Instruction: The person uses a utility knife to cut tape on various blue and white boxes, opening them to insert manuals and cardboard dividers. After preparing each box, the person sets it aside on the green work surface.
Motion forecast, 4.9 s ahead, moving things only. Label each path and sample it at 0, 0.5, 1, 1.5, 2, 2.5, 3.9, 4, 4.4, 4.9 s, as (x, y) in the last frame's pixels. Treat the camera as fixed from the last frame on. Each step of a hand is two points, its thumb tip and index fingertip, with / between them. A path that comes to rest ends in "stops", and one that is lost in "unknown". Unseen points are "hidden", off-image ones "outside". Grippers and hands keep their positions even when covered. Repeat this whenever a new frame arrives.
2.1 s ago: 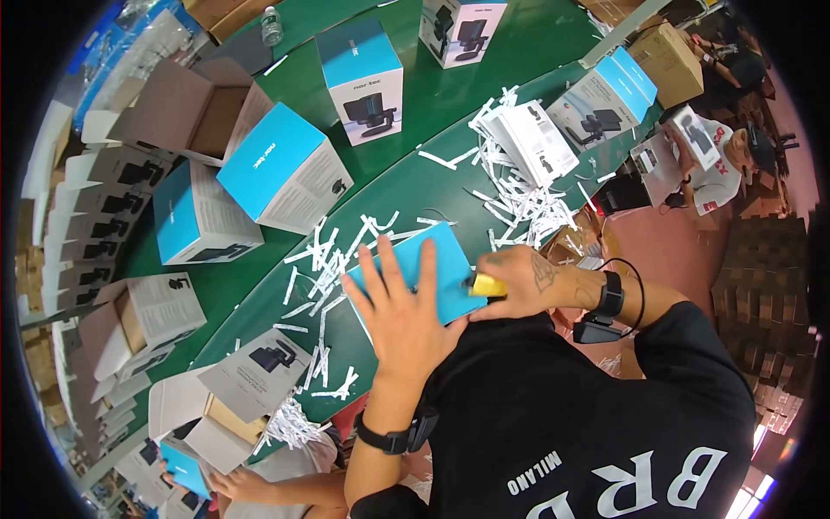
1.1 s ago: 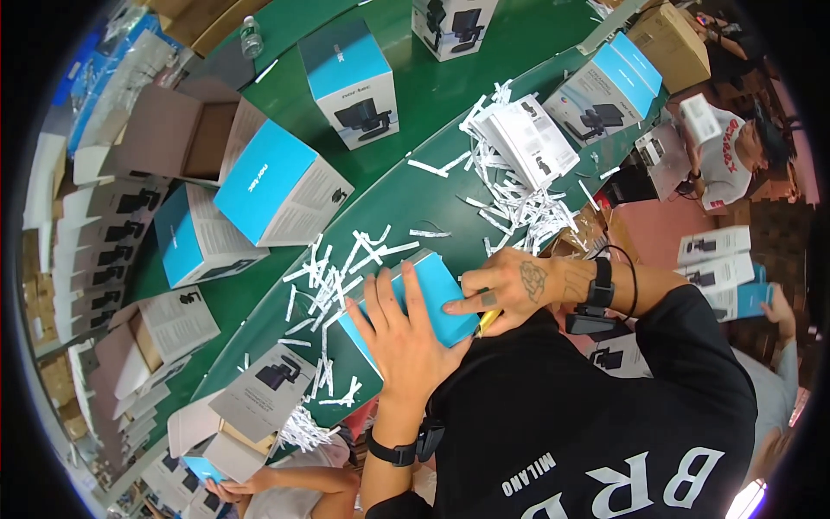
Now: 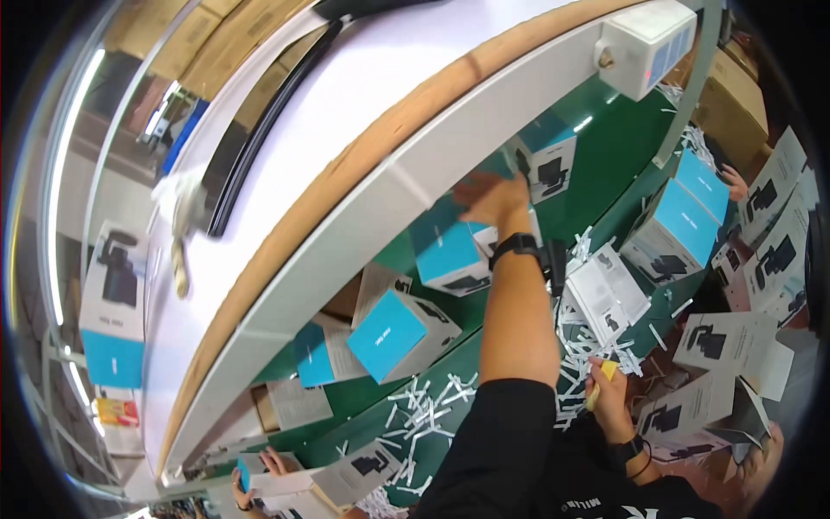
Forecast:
yellow utility knife: (602, 381) (637, 329) (660, 352) (632, 461) outside outside (510, 384) (510, 378) (442, 236) (520, 364)
blue and white product box: (482, 197) (545, 204) stops
blue and white product box: (361, 298) (367, 279) (336, 276) (355, 440) (430, 470) (445, 481) (422, 506) stops
blue and white product box: (402, 335) (402, 335) (402, 335) (402, 335) (402, 335) (402, 335) (446, 348) (448, 339) (419, 261) (424, 258)
white folded paper manual: hidden (613, 290) (625, 312) (549, 424) outside outside hidden hidden hidden hidden
left hand: (513, 175)/(458, 166) (334, 278)/(297, 284) (267, 309)/(261, 305) (312, 492)/(301, 478) outside/(366, 512) outside (431, 422)/(405, 405) (449, 419)/(436, 407) (402, 286)/(390, 285) (341, 424)/(325, 380)
right hand: (593, 368)/(589, 361) (625, 323)/(646, 318) (650, 343)/(659, 346) (608, 445)/(621, 430) outside outside (490, 391)/(504, 367) (487, 383)/(503, 361) (441, 247)/(444, 242) (506, 363)/(499, 351)

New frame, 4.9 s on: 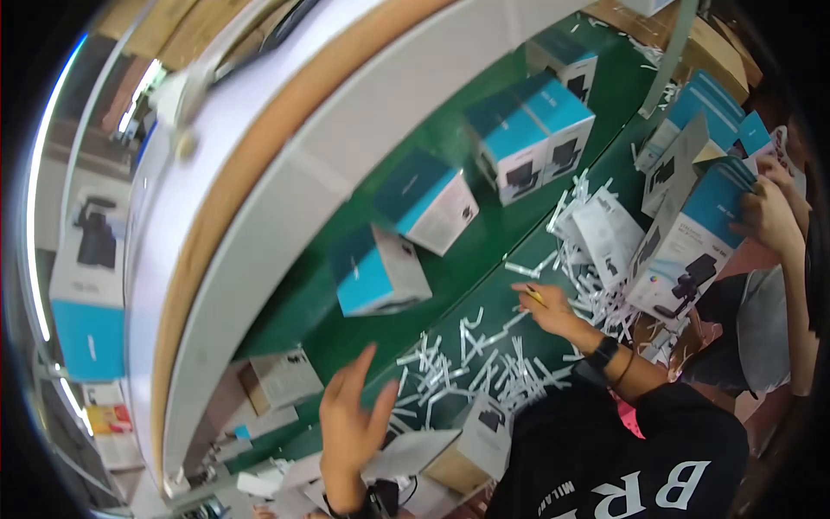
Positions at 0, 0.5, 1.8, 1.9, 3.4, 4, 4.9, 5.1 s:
yellow utility knife: (536, 297) (504, 429) (495, 416) (496, 416) (567, 436) (442, 458) (489, 402) (431, 437)
blue and white product box: (456, 454) (474, 455) (460, 418) (460, 419) (467, 406) (479, 393) (483, 394) (468, 413)
left hand: (391, 393)/(365, 355) (432, 508)/(387, 498) (485, 465)/(440, 454) (489, 462)/(446, 453) (495, 453)/(478, 444) (499, 461)/(494, 451) (493, 463)/(485, 449) (481, 479)/(471, 463)
right hand: (522, 297)/(513, 287) (494, 456)/(474, 426) (481, 438)/(482, 404) (479, 439)/(481, 405) (570, 458)/(585, 430) (439, 457)/(444, 443) (477, 417)/(470, 385) (436, 454)/(432, 429)

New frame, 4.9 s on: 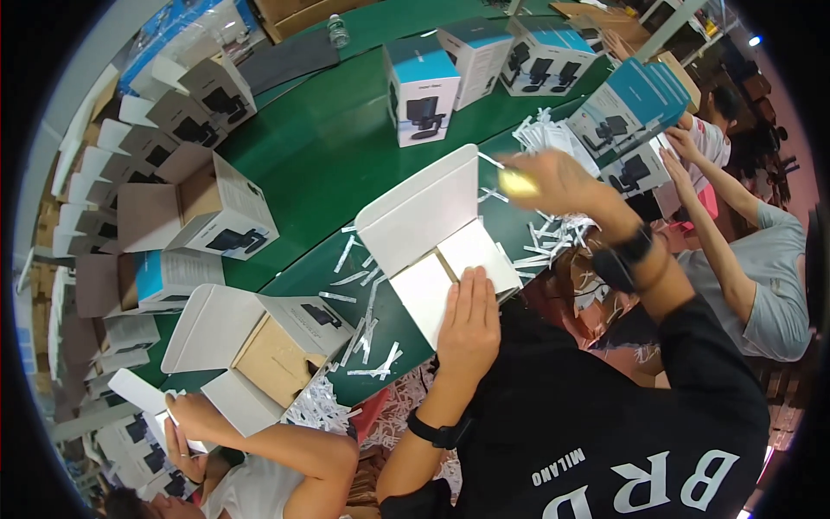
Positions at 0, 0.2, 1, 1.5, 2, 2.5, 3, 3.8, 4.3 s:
yellow utility knife: (516, 183) (481, 173) (515, 317) (508, 280) (511, 251) (503, 283) (524, 284) (510, 211) (513, 272)
blue and white product box: (447, 272) (449, 277) (459, 280) (465, 280) (466, 271) (454, 268) (462, 269) (449, 264) (445, 277)
left hand: (493, 306)/(487, 280) (491, 312)/(480, 286) (455, 316)/(456, 300) (459, 315)/(467, 305) (465, 318)/(461, 316) (437, 328)/(412, 295) (460, 332)/(380, 298) (481, 313)/(447, 287) (505, 336)/(495, 306)
right hand: (502, 201)/(495, 168) (491, 188)/(474, 177) (506, 295)/(504, 323) (499, 305)/(519, 305) (503, 297)/(493, 243) (491, 296)/(490, 265) (500, 295)/(493, 264) (505, 225)/(472, 206) (497, 301)/(484, 256)

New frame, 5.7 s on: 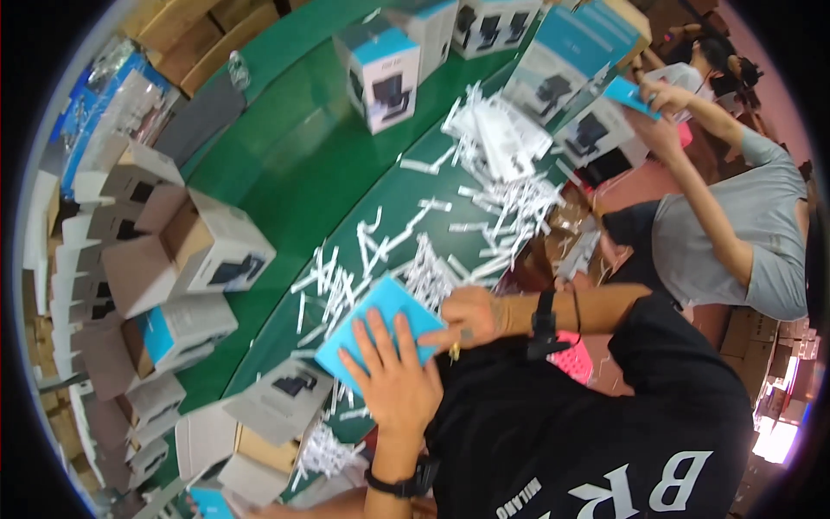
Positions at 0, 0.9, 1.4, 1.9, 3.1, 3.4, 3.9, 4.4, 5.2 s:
yellow utility knife: (455, 348) (492, 245) (515, 134) (521, 105) (360, 386) (433, 394) (525, 282) (443, 281) (529, 295)
blue and white product box: (383, 337) (350, 250) (297, 68) (292, 96) stops
blue and white product box: (201, 247) (201, 247) (201, 247) (232, 264) (320, 372) (320, 372) (372, 323) (379, 311) (358, 330)
white folded paper manual: hidden (512, 128) (500, 124) (470, 99) (231, 490) (302, 458) hidden hidden hidden
left hand: (428, 356)/(392, 310) (378, 293)/(338, 236) (286, 135)/(252, 110) (278, 295)/(282, 285) (356, 413)/(361, 414) (352, 412)/(358, 410) (342, 402)/(335, 390) (434, 351)/(400, 310) (438, 347)/(414, 321)
right hand: (437, 345)/(420, 337) (466, 271)/(458, 255) (494, 144)/(515, 135) (493, 120)/(494, 102) (333, 366)/(309, 341) (396, 373)/(421, 364) (454, 303)/(467, 272) (453, 288)/(447, 278) (528, 306)/(544, 283)

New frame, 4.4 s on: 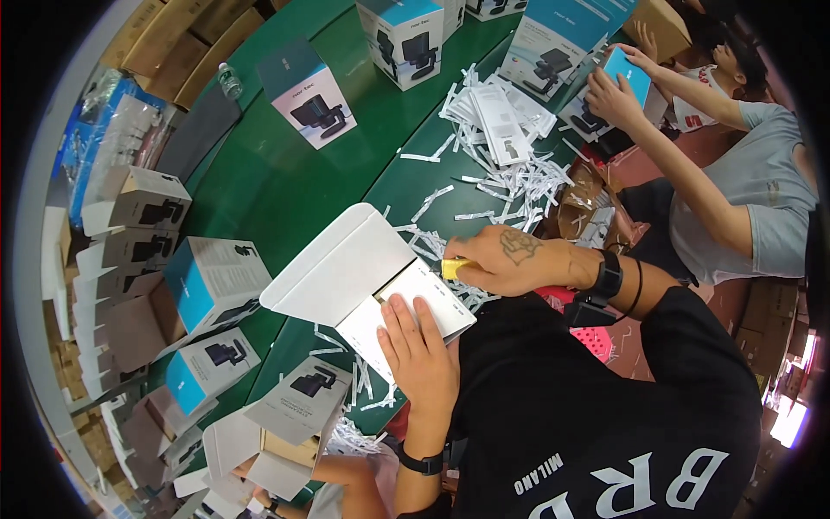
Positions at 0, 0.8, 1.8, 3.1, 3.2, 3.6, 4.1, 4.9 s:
yellow utility knife: (455, 269) (538, 277) (356, 379) (486, 384) (478, 392) (422, 369) (441, 335) hidden
blue and white product box: (396, 305) (373, 329) (358, 363) (376, 477) (376, 481) outside (319, 510) (299, 474)
left hand: (452, 334)/(417, 298) (455, 331)/(431, 308) (444, 345)/(445, 334) (397, 395)/(369, 365) (396, 396)/(370, 366) (388, 400)/(366, 372) (383, 409)/(362, 379) (372, 408)/(351, 402)
right hand: (465, 275)/(460, 265) (538, 288)/(552, 265) (370, 381)/(362, 356) (457, 387)/(461, 386) (448, 387)/(448, 392) (420, 382)/(445, 371) (436, 384)/(411, 336) (420, 376)/(384, 371)

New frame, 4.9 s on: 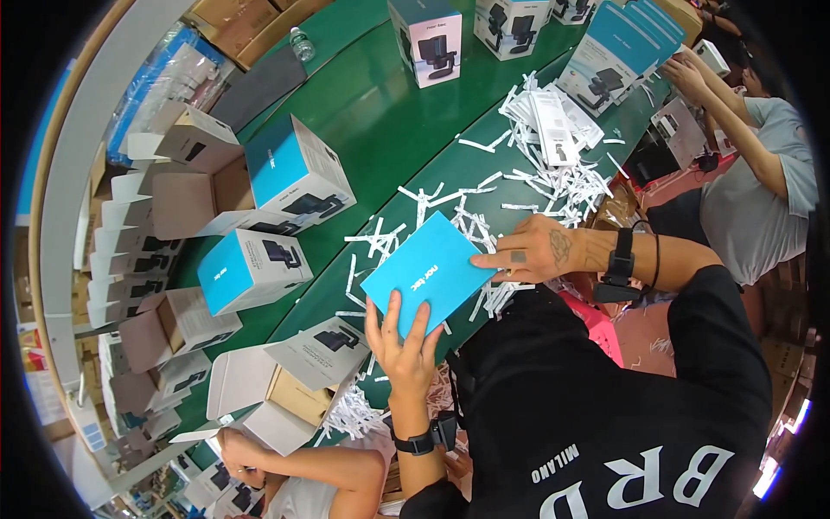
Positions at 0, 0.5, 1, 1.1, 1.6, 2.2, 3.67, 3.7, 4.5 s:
yellow utility knife: hidden hidden hidden hidden (523, 239) hidden hidden hidden (461, 412)
blue and white product box: (429, 275) (419, 275) (415, 281) (409, 284) (418, 300) (359, 40) stops
blue and white product box: (214, 199) (214, 199) (214, 199) (214, 199) (214, 199) (214, 199) (306, 210) (314, 210) (402, 335)
white folded paper manual: hidden hidden hidden hidden hidden (553, 113) (571, 125) (576, 122) (431, 396)
left hand: (438, 327)/(425, 307) (420, 326)/(418, 303) (443, 341)/(421, 298) (457, 322)/(428, 282) (425, 338)/(401, 274) (334, 103)/(295, 100) (364, 249)/(361, 250) (380, 270)/(376, 269) (442, 435)/(430, 433)
right hand: (498, 285)/(474, 262) (490, 288)/(469, 269) (495, 307)/(471, 286) (484, 308)/(461, 285) (503, 251)/(500, 230) (553, 150)/(558, 126) (579, 148)/(583, 143) (579, 145)/(583, 141) (438, 408)/(441, 390)

